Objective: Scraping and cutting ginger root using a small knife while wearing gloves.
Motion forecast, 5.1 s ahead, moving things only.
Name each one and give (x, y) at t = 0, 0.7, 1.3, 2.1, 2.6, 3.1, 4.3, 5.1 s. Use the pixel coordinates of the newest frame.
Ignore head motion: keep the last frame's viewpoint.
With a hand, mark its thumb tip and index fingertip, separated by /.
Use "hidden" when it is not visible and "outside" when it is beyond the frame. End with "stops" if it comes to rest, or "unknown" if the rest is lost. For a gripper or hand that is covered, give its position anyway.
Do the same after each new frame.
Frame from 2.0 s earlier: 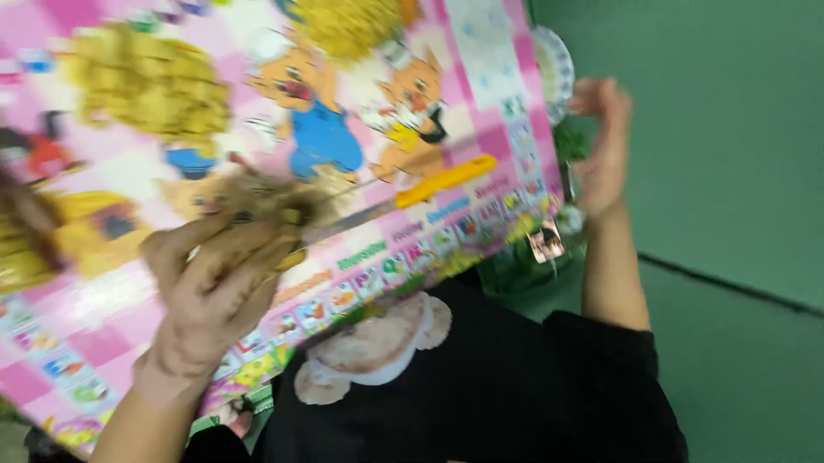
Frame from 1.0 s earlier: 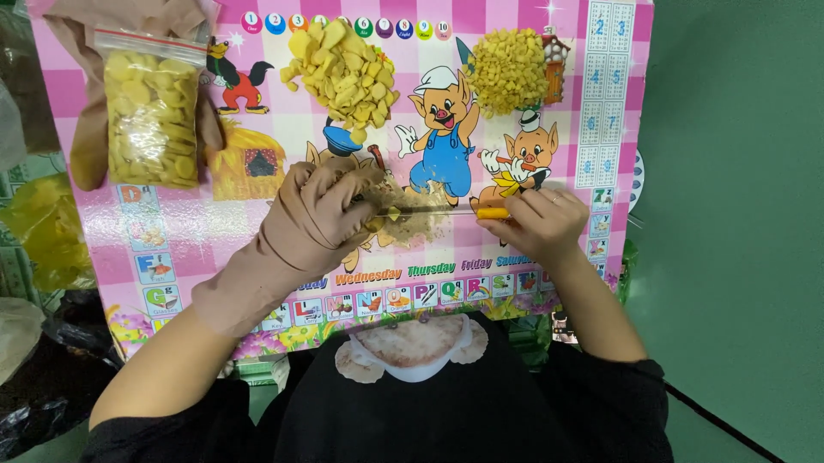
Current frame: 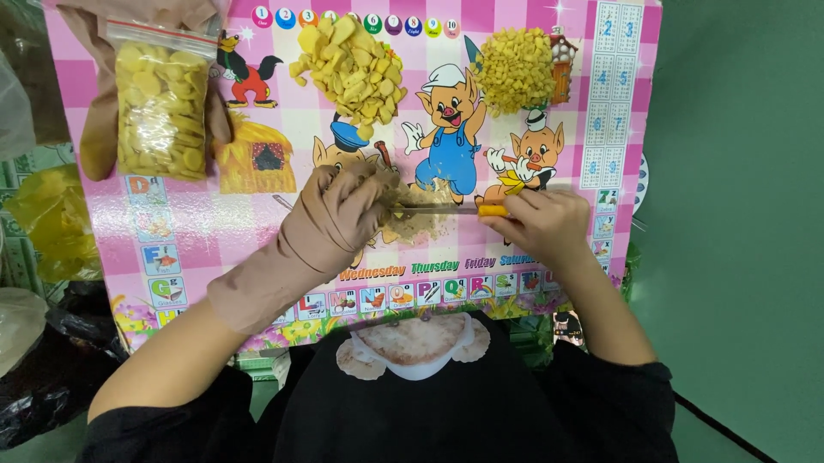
small knife with orange handle: (476, 208) (477, 206) (476, 209) (478, 208) (477, 209) (476, 210) (500, 202) (488, 212)
left hand: (384, 197)/(381, 197) (393, 220)/(365, 212) (391, 201)/(381, 201) (392, 213)/(379, 200) (383, 208)/(372, 201) (384, 203)/(374, 201) (412, 230)/(412, 174) (415, 241)/(408, 188)
right hand: (482, 220)/(504, 211) (484, 213)/(513, 202) (478, 218)/(505, 210) (483, 216)/(512, 207) (480, 215)/(507, 207) (479, 216)/(507, 209) (505, 212)/(528, 199) (496, 210)/(496, 202)

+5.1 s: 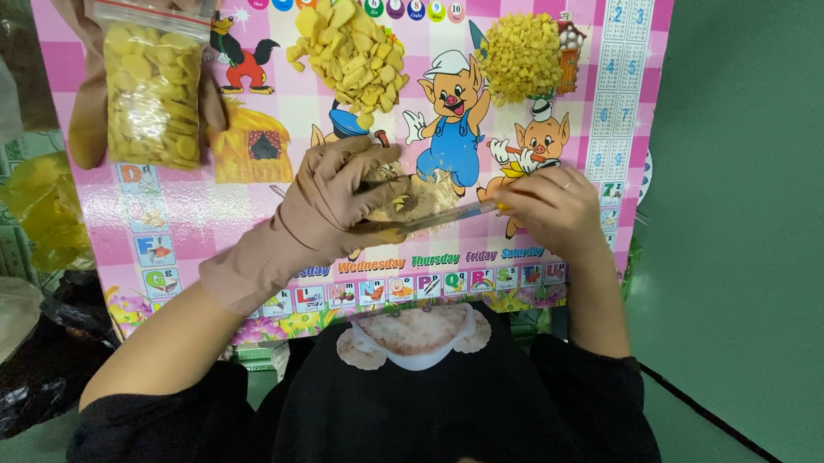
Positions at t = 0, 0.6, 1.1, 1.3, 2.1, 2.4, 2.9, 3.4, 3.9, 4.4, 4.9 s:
small knife with orange handle: (489, 206) (493, 186) (505, 183) (500, 183) (491, 249) (468, 257) (466, 253) (475, 239) (487, 233) (502, 224) (499, 228)
left hand: (413, 235)/(408, 181) (409, 242)/(409, 174) (413, 244)/(413, 177) (420, 241)/(413, 160) (415, 215)/(417, 152) (417, 205)/(416, 166) (419, 208)/(411, 169) (410, 221)/(412, 150) (414, 229)/(413, 157) (410, 243)/(384, 203) (416, 244)/(382, 192)
right hand: (497, 204)/(497, 195) (501, 186)/(502, 174) (514, 183)/(514, 174) (514, 183)/(514, 170) (493, 269)/(493, 242) (469, 279)/(461, 255) (471, 270)/(462, 251) (482, 256)/(473, 237) (503, 248)/(488, 234) (525, 231)/(503, 221) (519, 240)/(505, 229)

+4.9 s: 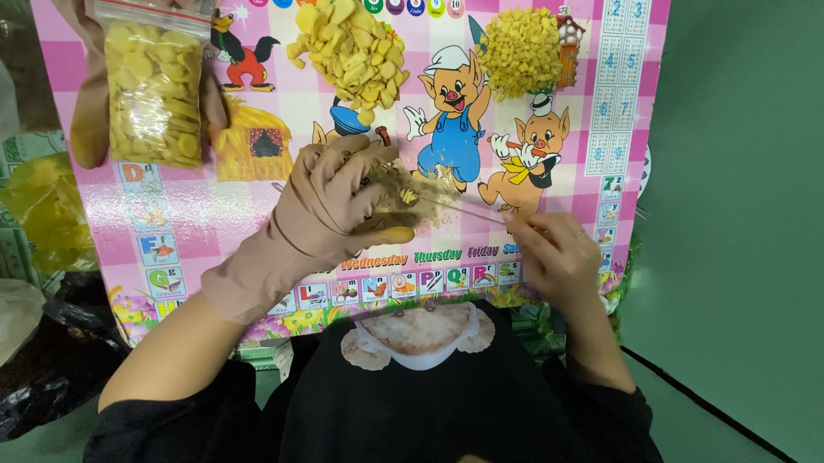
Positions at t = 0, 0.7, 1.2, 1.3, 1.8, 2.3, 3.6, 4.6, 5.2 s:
small knife with orange handle: (502, 223) (481, 223) (480, 222) (480, 222) (478, 221) (476, 220) (484, 213) (569, 110) (582, 103)
left hand: (421, 239)/(387, 187) (417, 253)/(412, 163) (418, 252)/(411, 161) (416, 252)/(412, 161) (409, 270)/(410, 162) (417, 264)/(410, 163) (419, 258)/(422, 155) (404, 181)/(404, 122) (448, 129)/(441, 66)
right hand: (522, 234)/(508, 223) (492, 232)/(474, 218) (490, 231)/(472, 218) (491, 231)/(471, 217) (497, 228)/(472, 217) (489, 221)/(473, 212) (495, 225)/(484, 206) (595, 118)/(572, 100) (601, 107)/(589, 88)

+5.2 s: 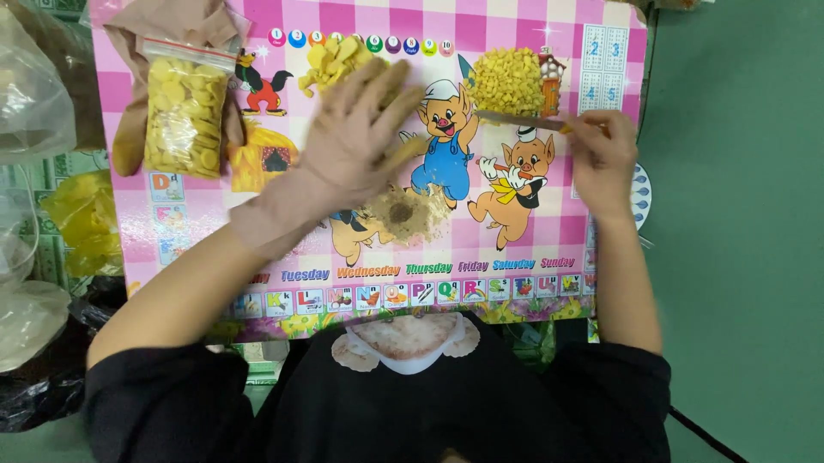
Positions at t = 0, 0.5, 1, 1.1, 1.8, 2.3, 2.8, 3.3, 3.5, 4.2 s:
small knife with orange handle: (559, 126) (617, 110) (627, 103) (627, 104) (615, 106) (613, 108) (579, 137) (542, 147) stops
left hand: (428, 142)/(419, 87) (537, 154)/(532, 32) (543, 126)/(557, 80) (543, 118)/(558, 79) (546, 114)/(552, 77) (545, 118)/(553, 79) (544, 134)/(569, 41) (541, 120)/(560, 53) (540, 119)/(561, 55) (539, 117)/(558, 67)
right hand: (577, 130)/(563, 112) (623, 112)/(624, 91) (632, 109)/(641, 86) (633, 107)/(639, 87) (623, 114)/(629, 90) (619, 114)/(622, 94) (574, 147)/(584, 120) (536, 160)/(544, 122) stops

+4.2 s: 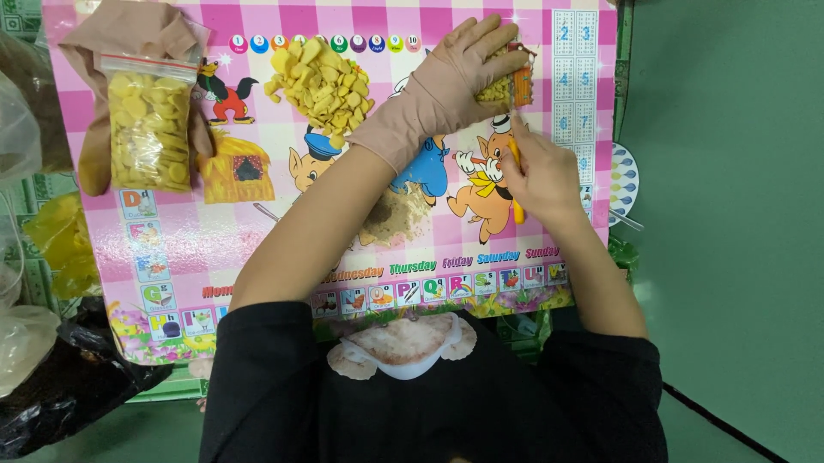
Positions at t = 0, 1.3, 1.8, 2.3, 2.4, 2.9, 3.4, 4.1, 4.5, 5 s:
small knife with orange handle: (514, 139) (537, 129) (518, 140) (464, 160) (459, 158) (465, 146) (470, 142) (465, 146) (472, 159) (505, 140)
right hand: (508, 150)/(513, 114) (536, 140)/(546, 103) (525, 162)/(520, 126) (467, 171)/(459, 138) (460, 169)/(453, 133) (468, 157)/(461, 121) (472, 152)/(465, 115) (465, 155)/(465, 115) (475, 173)/(465, 132) (527, 140)/(507, 131)

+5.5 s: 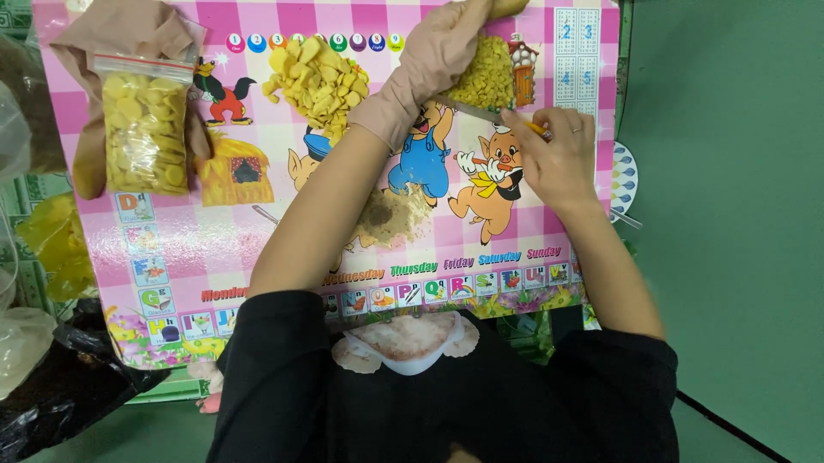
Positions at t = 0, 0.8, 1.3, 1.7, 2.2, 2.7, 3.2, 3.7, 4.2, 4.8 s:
small knife with orange handle: (515, 122) (541, 119) (540, 84) (545, 96) (561, 119) (514, 124) (512, 123) (550, 107) (569, 119) (539, 86)
left hand: outside (452, 18)/outside (471, 26)/outside (480, 32)/outside (482, 38)/outside (498, 40)/(505, 11) (512, 55)/(517, 21) (494, 17)/outside outside/(538, 9) (526, 18)/(533, 38)
right hand: (530, 134)/(505, 112) (577, 120)/(537, 114) (567, 79)/(533, 77) (572, 92)/(537, 88) (562, 136)/(570, 102) (507, 136)/(517, 94) (505, 139)/(507, 94) (545, 124)/(554, 77) (587, 115)/(559, 113) (559, 76)/(525, 74)

